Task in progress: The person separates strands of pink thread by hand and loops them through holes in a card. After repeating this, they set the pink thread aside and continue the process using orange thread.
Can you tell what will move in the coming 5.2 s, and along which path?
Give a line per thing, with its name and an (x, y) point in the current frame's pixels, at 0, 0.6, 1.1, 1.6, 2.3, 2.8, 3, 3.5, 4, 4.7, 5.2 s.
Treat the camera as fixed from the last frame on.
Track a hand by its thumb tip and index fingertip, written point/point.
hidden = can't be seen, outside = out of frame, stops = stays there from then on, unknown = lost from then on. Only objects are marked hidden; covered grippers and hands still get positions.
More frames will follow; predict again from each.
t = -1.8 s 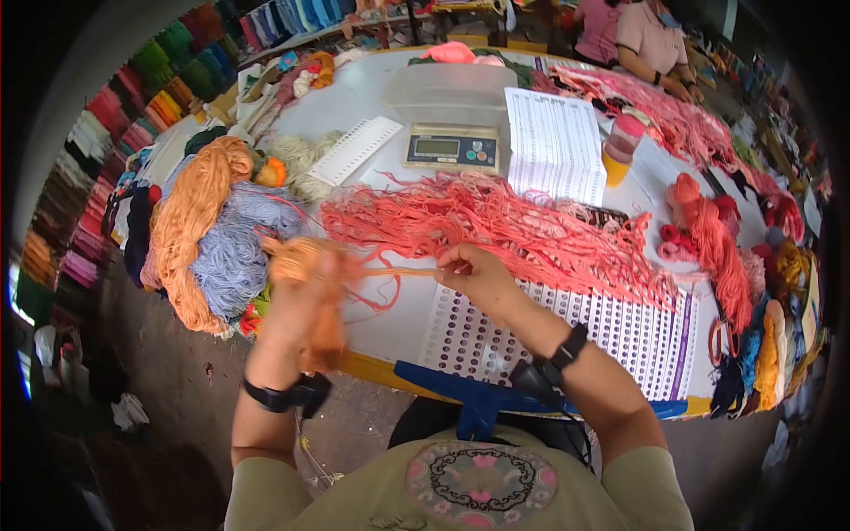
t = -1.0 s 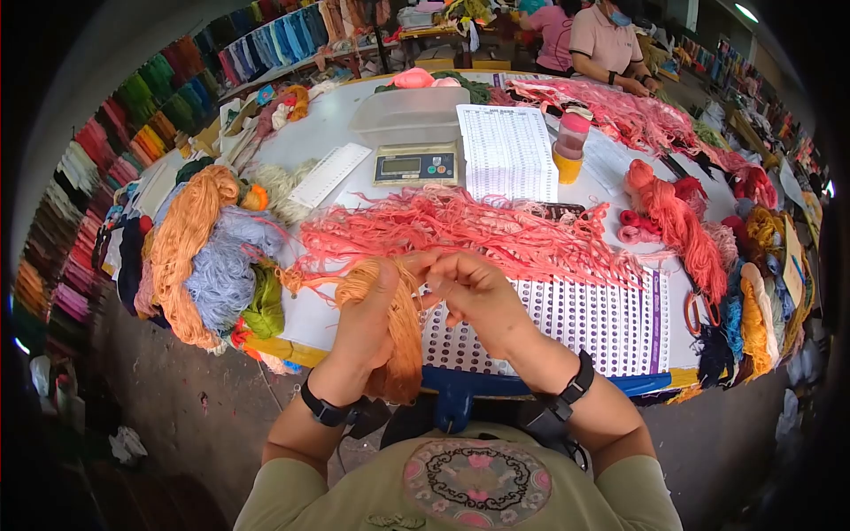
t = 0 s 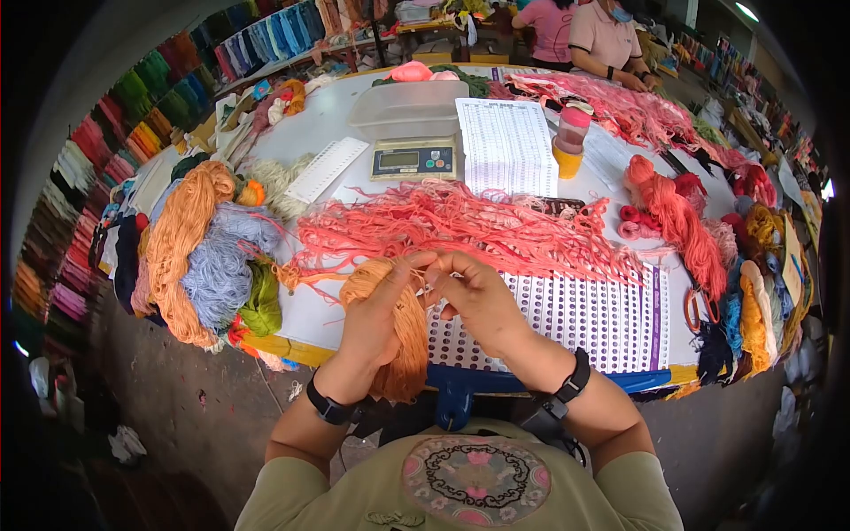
bundle of cut orange thread: (398, 319) (406, 322) (312, 338) (294, 302) (372, 273) (367, 264) (359, 285) (388, 270) (270, 307) (342, 320) (429, 308)
left hand: (399, 262)/(426, 257) (419, 275)/(441, 254) (249, 260)/(261, 252) (292, 251)/(309, 238) (417, 273)/(411, 274) (408, 270)/(408, 272) (388, 258)/(391, 263) (433, 277)/(435, 280) (246, 232)/(249, 239) (317, 289)/(359, 267) (439, 253)/(465, 247)
right hand: (431, 273)/(427, 275) (429, 283)/(422, 283) (631, 229)/(621, 227) (601, 217)/(589, 204) (435, 267)/(435, 267) (433, 269)/(441, 265) (433, 272)/(439, 271) (422, 264)/(428, 259) (428, 282)/(436, 271) (363, 333)/(349, 323) (463, 284)/(458, 281)

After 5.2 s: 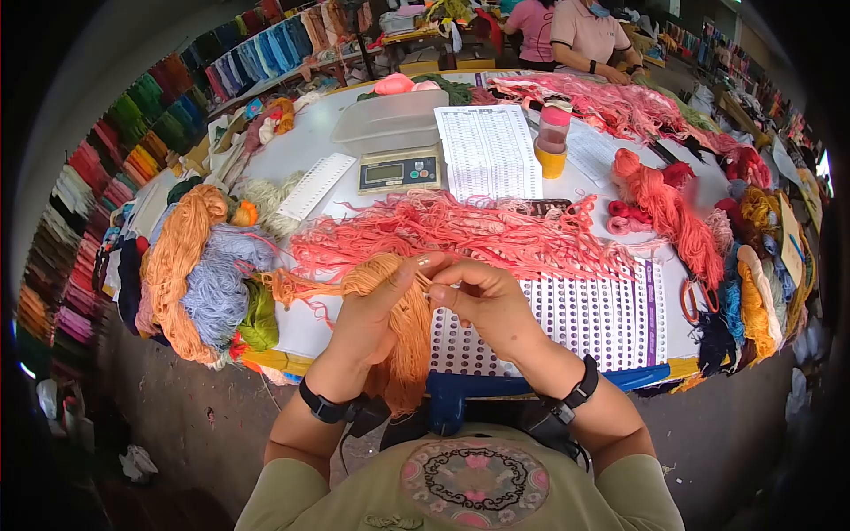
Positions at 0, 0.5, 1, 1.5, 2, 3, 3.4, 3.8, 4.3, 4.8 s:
bundle of cut orange thread: (404, 316) (413, 323) (412, 326) (413, 327) (414, 327) (344, 290) (361, 288) (378, 273) (386, 273) (300, 313)
right hand: (436, 291)/(432, 289) (441, 297)/(435, 298) (444, 289)/(441, 291) (451, 282)/(442, 286) (449, 293)/(440, 299) (458, 266)/(455, 263) (434, 278)/(437, 274) (433, 278)/(438, 271) (431, 279)/(439, 275) (433, 289)/(441, 279)

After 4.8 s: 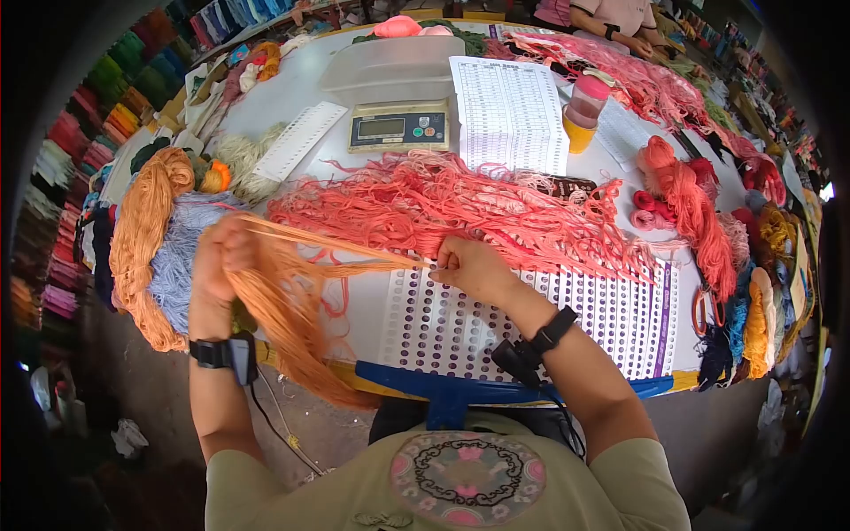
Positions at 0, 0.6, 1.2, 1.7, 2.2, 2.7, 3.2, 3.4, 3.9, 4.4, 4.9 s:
bundle of cut orange thread: (279, 308) (399, 323) (400, 327) (409, 338) (333, 337) (288, 325) (361, 273) (368, 268) (379, 271) (313, 301) (367, 319)
left hand: (235, 218)/(235, 224) (395, 262)/(443, 248) (426, 282)/(445, 275) (412, 276)/(455, 273) (270, 247)/(288, 243) (270, 243)/(287, 231) (439, 262)/(437, 275) (442, 263)/(439, 276) (435, 266)/(448, 271) (282, 215)/(280, 225) (352, 246)/(397, 238)
right hand: (437, 278)/(446, 265) (424, 295)/(418, 287) (456, 308)/(447, 305) (460, 290)/(447, 291) (603, 265)/(590, 267) (651, 248)/(645, 235) (457, 267)/(459, 263) (458, 264)/(465, 259) (455, 271)/(462, 265) (457, 281)/(464, 266) (430, 277)/(429, 270)

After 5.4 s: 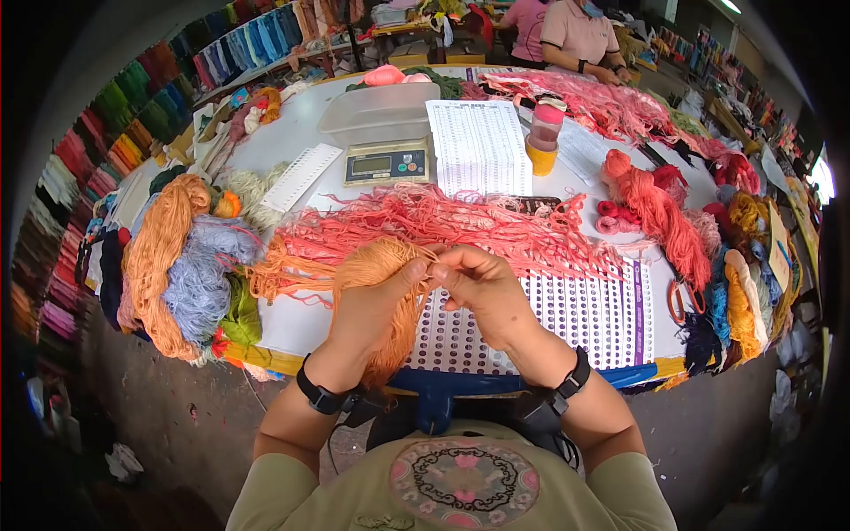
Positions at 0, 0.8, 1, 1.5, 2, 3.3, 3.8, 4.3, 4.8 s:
bundle of cut orange thread: (390, 289) (397, 303) (397, 302) (303, 335) (333, 295) (371, 269) (368, 299) (334, 299) (344, 304)
left hand: (412, 256)/(432, 249) (398, 252)/(431, 244) (406, 251)/(436, 243) (230, 255)/(236, 245) (379, 251)/(389, 257) (423, 260)/(428, 272) (388, 252)/(394, 260) (332, 222)/(338, 239) (325, 238)/(337, 253)
right hand: (441, 267)/(433, 266) (442, 259)/(433, 265) (433, 269)/(426, 272) (626, 239)/(624, 235) (509, 256)/(499, 251) (455, 277)/(460, 272) (449, 287)/(456, 276) (447, 286)/(449, 268) (447, 284)/(451, 268)

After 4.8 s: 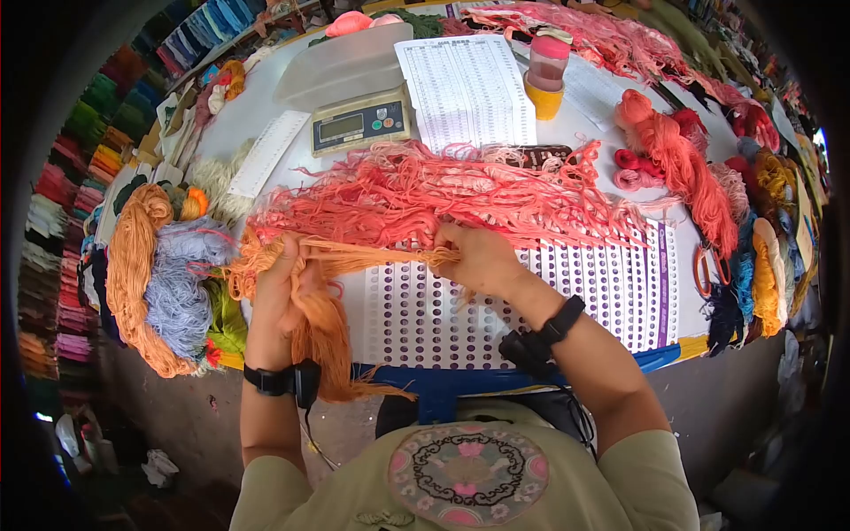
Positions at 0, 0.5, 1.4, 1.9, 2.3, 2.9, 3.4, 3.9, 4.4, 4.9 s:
bundle of cut orange thread: (319, 312) (264, 312) (381, 301) (364, 278) (363, 280) (362, 279) (347, 319) (356, 325) (374, 346) (377, 338)
left hand: (284, 238)/(302, 253) (183, 228)/(191, 229) (382, 250)/(406, 245) (405, 257)/(417, 270) (408, 260)/(420, 269) (406, 260)/(419, 266) (325, 265)/(376, 238) (385, 297)/(409, 273) (364, 294)/(418, 266) (381, 288)/(420, 262)
right hand: (441, 268)/(445, 245) (438, 270)/(446, 250) (496, 202)/(501, 190) (519, 116)/(527, 107) (519, 96)/(522, 94) (525, 103)/(544, 95) (385, 293)/(382, 286) (420, 303)/(417, 299) (419, 294)/(414, 290) (416, 299)/(411, 299)

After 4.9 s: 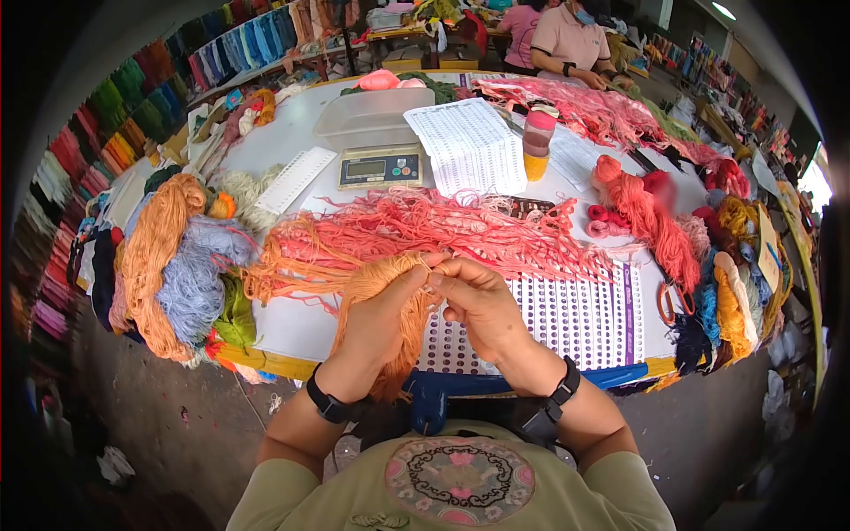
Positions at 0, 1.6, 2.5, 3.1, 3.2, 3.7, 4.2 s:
bundle of cut orange thread: (401, 308) (316, 294) (379, 269) (399, 273) (399, 270) (391, 278) (396, 278)
left hand: (412, 265)/(438, 257) (341, 226)/(351, 227) (431, 267)/(430, 280) (455, 284)/(463, 279) (452, 274)/(460, 271) (450, 285)/(451, 277) (454, 286)/(458, 289)
right hand: (436, 277)/(431, 278) (513, 256)/(506, 254) (461, 278)/(465, 274) (450, 266)/(449, 274) (452, 263)/(451, 275) (457, 255)/(453, 280) (446, 266)/(451, 281)

